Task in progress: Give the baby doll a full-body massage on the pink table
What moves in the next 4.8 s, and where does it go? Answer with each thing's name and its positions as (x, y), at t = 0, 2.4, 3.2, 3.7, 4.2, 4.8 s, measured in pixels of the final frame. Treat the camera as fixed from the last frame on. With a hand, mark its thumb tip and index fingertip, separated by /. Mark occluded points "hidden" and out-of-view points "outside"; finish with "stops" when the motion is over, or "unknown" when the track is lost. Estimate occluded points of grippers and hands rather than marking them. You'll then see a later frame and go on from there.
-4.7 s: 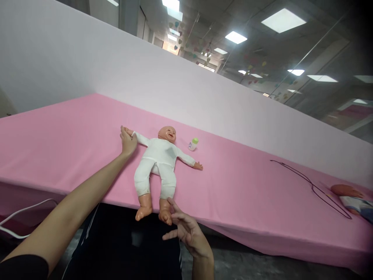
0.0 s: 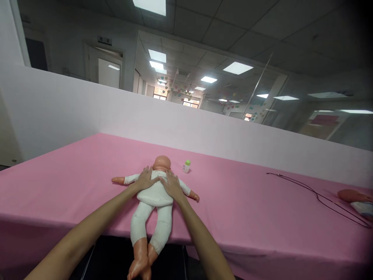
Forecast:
left hand: (161, 177)/(154, 167) (181, 157)/(177, 151) (154, 176)/(153, 178) (155, 181)/(154, 186) (152, 187)/(151, 193) (150, 195)/(149, 201)

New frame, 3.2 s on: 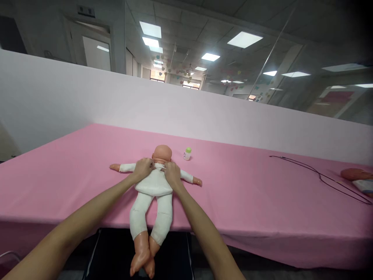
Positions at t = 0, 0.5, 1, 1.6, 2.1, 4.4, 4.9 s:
left hand: (153, 166)/(153, 168) (154, 172)/(154, 177) (151, 178)/(150, 183) (149, 186)/(149, 192) (148, 195)/(151, 198) (151, 185)/(155, 188) (148, 192)/(149, 197)

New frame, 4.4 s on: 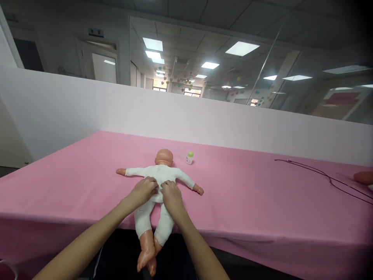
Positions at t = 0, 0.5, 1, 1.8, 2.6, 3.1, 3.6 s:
left hand: (154, 188)/(158, 191) (152, 195)/(153, 200) (158, 183)/(158, 188) (154, 176)/(159, 175) (152, 181)/(153, 186) unknown
right hand: (164, 187)/(160, 189) (164, 193)/(159, 196) (167, 180)/(164, 176) (162, 179)/(161, 179) (165, 182)/(162, 183) (162, 189)/(159, 191) (162, 197)/(159, 197)

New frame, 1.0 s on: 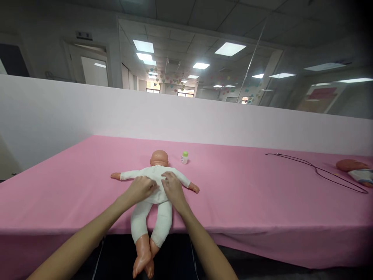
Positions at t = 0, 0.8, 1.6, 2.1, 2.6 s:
left hand: (154, 184)/(154, 189) (150, 178)/(155, 176) (148, 182)/(150, 187) unknown
right hand: (163, 180)/(159, 177) (158, 180)/(157, 180) (161, 183)/(158, 184) (158, 190)/(156, 192) (159, 197)/(155, 198)

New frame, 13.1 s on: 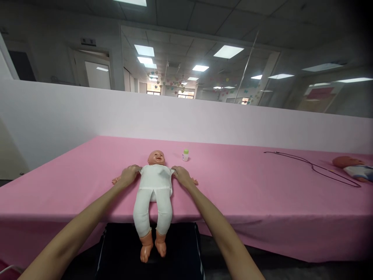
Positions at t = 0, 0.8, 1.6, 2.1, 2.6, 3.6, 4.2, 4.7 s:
baby doll in white bodysuit: (155, 182) (157, 173) stops
left hand: (139, 172)/(144, 173) (168, 151)/(172, 149) unknown
right hand: (173, 171)/(172, 174) (183, 156)/(180, 157) (176, 151)/(178, 145) (156, 144)/(160, 135) (159, 141)/(161, 132) (165, 146)/(161, 148) stops

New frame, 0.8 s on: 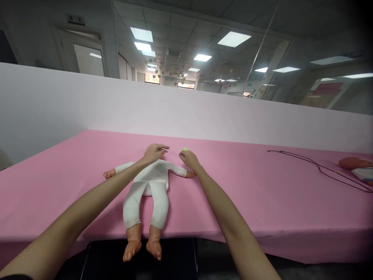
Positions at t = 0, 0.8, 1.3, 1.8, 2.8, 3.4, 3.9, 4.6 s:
right hand: (181, 156)/(178, 157) (173, 151)/(177, 144) (149, 143)/(154, 131) (153, 139)/(155, 128) (161, 144)/(157, 146) stops

